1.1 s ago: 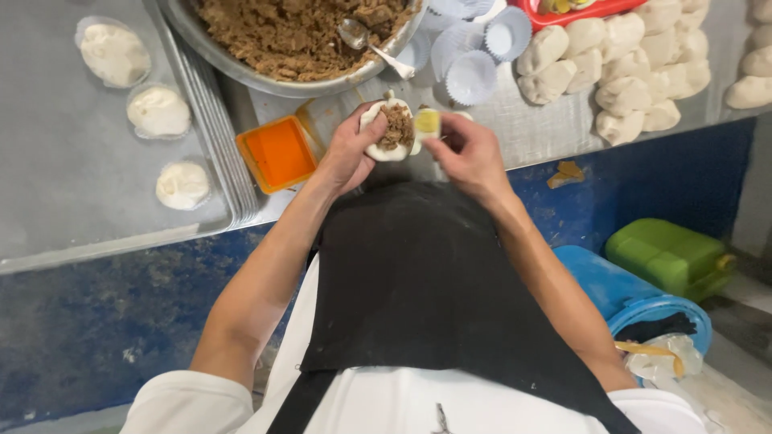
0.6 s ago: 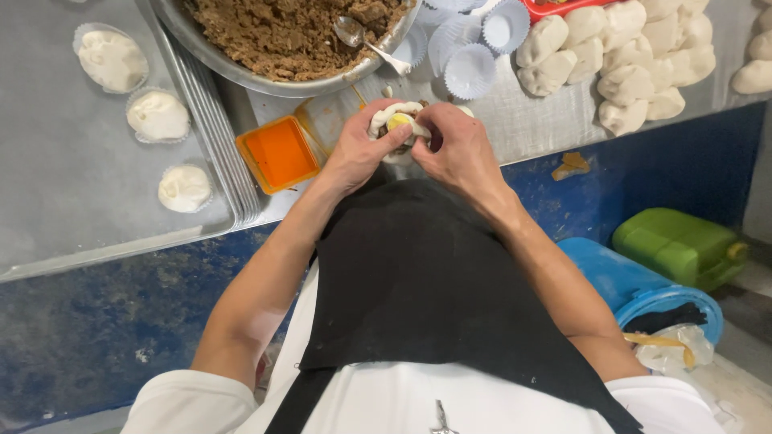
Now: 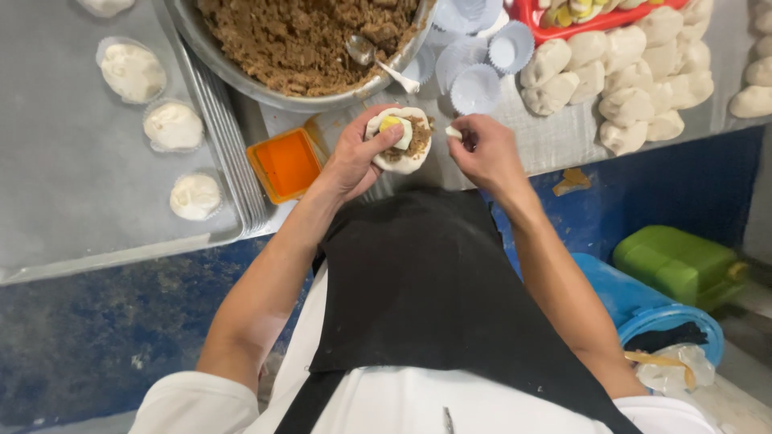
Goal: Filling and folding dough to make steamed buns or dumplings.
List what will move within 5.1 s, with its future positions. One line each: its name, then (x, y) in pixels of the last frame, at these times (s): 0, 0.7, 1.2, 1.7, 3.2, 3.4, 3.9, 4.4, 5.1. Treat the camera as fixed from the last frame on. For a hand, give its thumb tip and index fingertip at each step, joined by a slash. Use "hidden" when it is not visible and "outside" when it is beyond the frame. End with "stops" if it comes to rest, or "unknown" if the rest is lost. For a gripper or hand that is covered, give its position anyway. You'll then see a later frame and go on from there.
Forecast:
white dough wrapper with meat filling: (401, 139) (409, 108) (413, 122) (341, 81) (374, 100) (374, 105) (388, 98) (353, 106) (353, 122)
boiled egg slice: (394, 130) (404, 109) (409, 121) (328, 70) (382, 103) (377, 110) (387, 102) (354, 101) hidden
left hand: (395, 131)/(404, 109) (408, 110)/(406, 78) (413, 122)/(416, 86) (332, 81)/(334, 48) (375, 114)/(364, 62) (377, 113)/(372, 66) (360, 96)/(372, 72) (285, 131)/(320, 70) (306, 122)/(359, 84)
right hand: (450, 141)/(452, 126) (441, 135)/(452, 118) (450, 130)/(460, 121) (390, 87)/(398, 77) (395, 116)/(412, 104) (391, 120)/(405, 95) (399, 113)/(413, 84) (387, 111)/(391, 92) (389, 127)/(392, 91)

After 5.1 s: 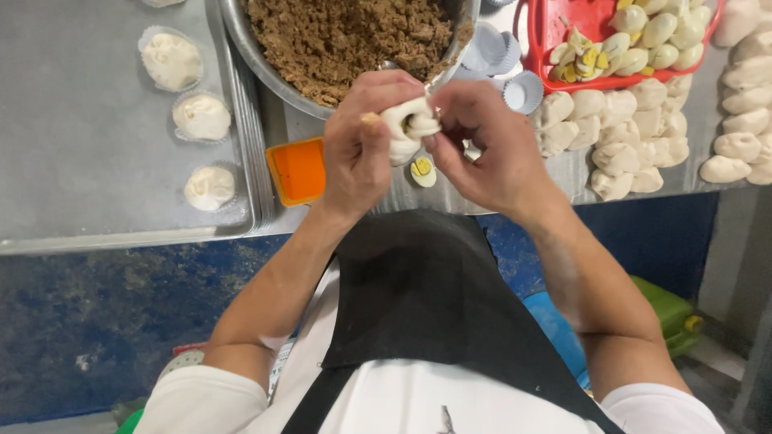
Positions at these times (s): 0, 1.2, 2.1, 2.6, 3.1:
left hand: (378, 120)/(419, 95) (345, 76)/(413, 61) (375, 93)/(420, 72) (385, 80)/(419, 86) (401, 67)/(458, 99)
right hand: (434, 137)/(445, 105) (430, 133)/(436, 109) (421, 134)/(415, 112) (421, 142)/(414, 113) (420, 157)/(427, 104)

